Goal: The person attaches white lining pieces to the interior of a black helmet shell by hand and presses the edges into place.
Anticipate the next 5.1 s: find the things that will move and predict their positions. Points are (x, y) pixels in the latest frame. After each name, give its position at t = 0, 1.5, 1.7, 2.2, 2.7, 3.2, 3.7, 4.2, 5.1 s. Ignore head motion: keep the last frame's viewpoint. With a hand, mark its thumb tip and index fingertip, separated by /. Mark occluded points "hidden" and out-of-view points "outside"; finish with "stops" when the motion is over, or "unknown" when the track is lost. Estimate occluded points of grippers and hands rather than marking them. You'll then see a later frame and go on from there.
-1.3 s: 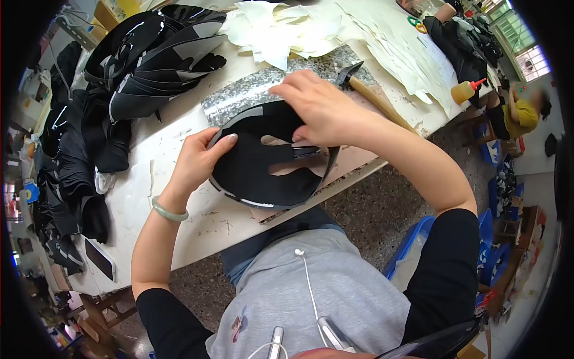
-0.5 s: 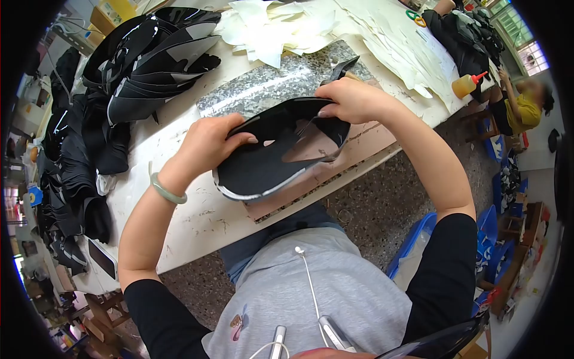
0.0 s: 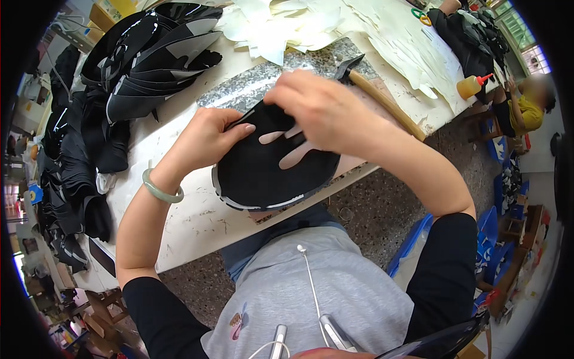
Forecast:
glossy black shoe upper shell: (274, 154) (288, 177) (288, 175) (274, 163) (273, 159) (272, 157) (277, 154) (274, 146) (286, 123)
left hand: (249, 129)/(237, 135) (280, 99)/(281, 93) (278, 116)/(268, 84) (250, 136)/(266, 115) (254, 128)/(256, 117) (255, 126)/(266, 109) (271, 122)/(273, 110) (277, 98)/(267, 97) (239, 140)/(270, 93)
right hand: (291, 114)/(274, 97) (298, 171)/(302, 163) (303, 144)/(299, 132) (296, 128)/(304, 123) (279, 113)/(289, 103) (284, 118)/(278, 99) (312, 108)/(302, 98) (292, 110)/(298, 94) (336, 172)/(331, 142)

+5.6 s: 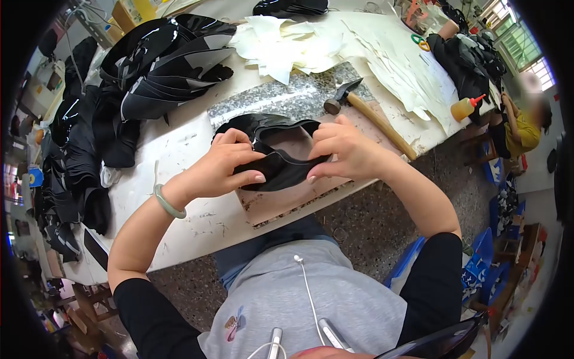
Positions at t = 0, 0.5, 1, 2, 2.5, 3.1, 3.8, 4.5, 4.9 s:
glossy black shoe upper shell: (272, 154) (270, 141) (271, 165) (247, 137) (239, 136) (277, 166) (276, 187) (260, 181) (291, 160)
left hand: (261, 183)/(260, 161) (261, 164)/(249, 158) (276, 185)/(277, 168) (277, 196)/(272, 177) (279, 192)/(275, 174) (301, 214)/(299, 183) (310, 218)/(306, 177) (302, 222)/(305, 184) (293, 200)/(289, 183)
right hand: (313, 182)/(319, 166) (298, 168)/(299, 154) (291, 185)/(299, 170) (291, 159)/(280, 145) (283, 158)/(284, 150) (321, 219)/(307, 201) (303, 152)/(305, 144) (286, 154)/(289, 145) (291, 150)/(288, 140)

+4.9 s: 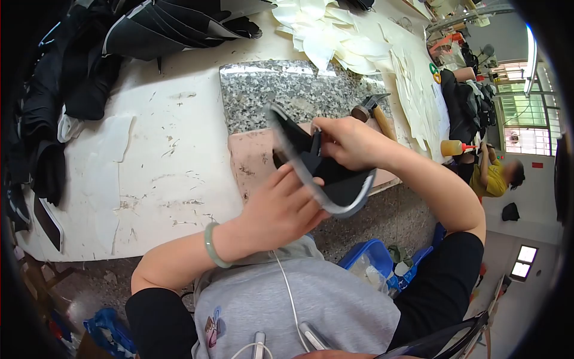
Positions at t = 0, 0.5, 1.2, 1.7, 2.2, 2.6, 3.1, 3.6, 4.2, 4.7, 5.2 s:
glossy black shoe upper shell: (321, 166) (368, 203) (380, 165) (286, 140) (314, 133) (306, 154) (330, 164) (338, 128) (342, 151) (325, 158) (326, 147)
left hand: (317, 213)/(321, 196) (331, 167)/(338, 146) (333, 178)/(330, 128) (278, 132)/(269, 115) (291, 187)/(299, 167) (301, 208)/(304, 175) (303, 210)/(317, 170) (324, 210)/(321, 188) (288, 178)/(276, 113) (273, 191)/(262, 126) (266, 171)/(251, 131)
right hand: (319, 152)/(315, 138) (345, 162)/(351, 142) (350, 180)/(334, 152) (303, 143)/(304, 123) (305, 137)/(285, 123) (363, 162)/(345, 153) (353, 201)/(355, 189) (343, 191)/(346, 181) (289, 193)/(285, 155) (283, 187)/(283, 178) (284, 179)/(280, 162)

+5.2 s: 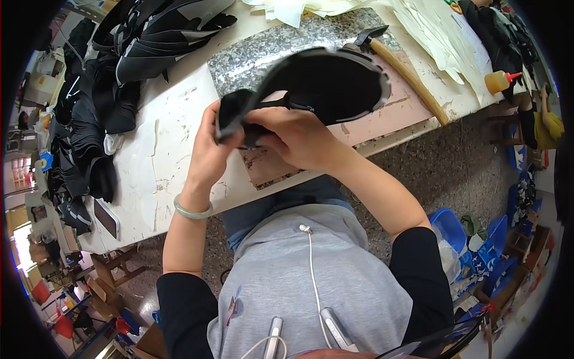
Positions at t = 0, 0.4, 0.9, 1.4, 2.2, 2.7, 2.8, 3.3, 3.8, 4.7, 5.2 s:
glossy black shoe upper shell: (305, 92) (261, 116) (275, 101) (264, 109) (258, 112) (245, 84) (259, 103) (258, 119) (247, 97) (296, 108) (321, 116)
left hand: (247, 129)/(231, 100) (223, 132)/(213, 105) (231, 129)/(221, 104) (227, 129)/(220, 112) (220, 136)/(215, 117) (240, 176)/(234, 160) (242, 187)/(241, 169) (244, 197)/(259, 166) (257, 222)/(261, 181) (267, 131)/(249, 83) (260, 143)/(246, 83)
right hand: (266, 133)/(252, 117) (266, 137)/(250, 116) (269, 139)/(254, 118) (256, 159)/(244, 119) (251, 165)/(232, 134) (279, 155)/(274, 125) (289, 161)/(289, 132) (309, 161)/(306, 124) (317, 190)/(305, 137) (282, 138)/(276, 119) (283, 135)/(269, 121)

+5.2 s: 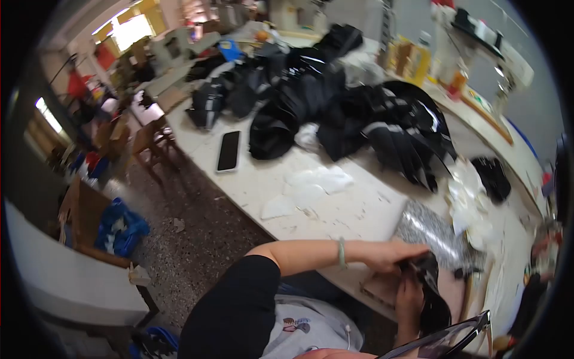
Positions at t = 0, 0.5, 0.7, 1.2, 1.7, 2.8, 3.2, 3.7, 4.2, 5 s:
glossy black shoe upper shell: (430, 292) (419, 289) (412, 290) (423, 284) (452, 269) (437, 272) (442, 291) (425, 302) (428, 283) (428, 251)
left hand: (395, 274)/(429, 247) (400, 267)/(418, 248) (401, 255)/(417, 246) (408, 251)/(414, 246) (422, 246)/(416, 249) (412, 302)/(405, 290) (403, 310)/(408, 303) (389, 310)/(377, 303) (433, 272)/(440, 246) (420, 263)/(427, 260)
right hand: (402, 281)/(406, 268) (398, 287)/(406, 276) (400, 289)/(405, 272) (394, 285)/(403, 272) (405, 266)/(412, 260) (428, 299)/(434, 281) (415, 321)/(427, 293) (443, 314)/(433, 298) (459, 295)/(446, 294) (425, 290)/(438, 283)

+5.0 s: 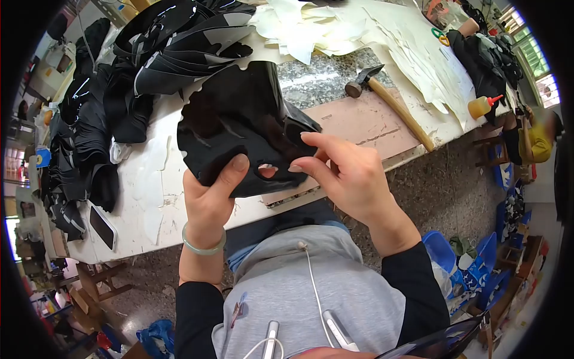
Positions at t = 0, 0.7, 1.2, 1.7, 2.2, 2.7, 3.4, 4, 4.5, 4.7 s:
glossy black shoe upper shell: (244, 133) (246, 154) (244, 164) (243, 147) (243, 143) (234, 139) (278, 118) (297, 97) (360, 99) outside
left hand: (241, 159)/(251, 144) (219, 149)/(253, 125) (242, 166)/(248, 144) (275, 157)/(273, 134) (270, 135)/(280, 127) (249, 122)/(253, 113) (277, 143)/(270, 111) (290, 124)/(290, 113) (261, 149)/(231, 96) (246, 177)/(228, 145)
right hand: (301, 165)/(309, 142) (297, 178)/(296, 174) (291, 178)/(283, 167) (286, 153)/(284, 143) (288, 144)/(290, 131) (297, 170)/(294, 142) (318, 146)/(303, 132) (331, 114)/(319, 107) (386, 156)/(385, 115) outside

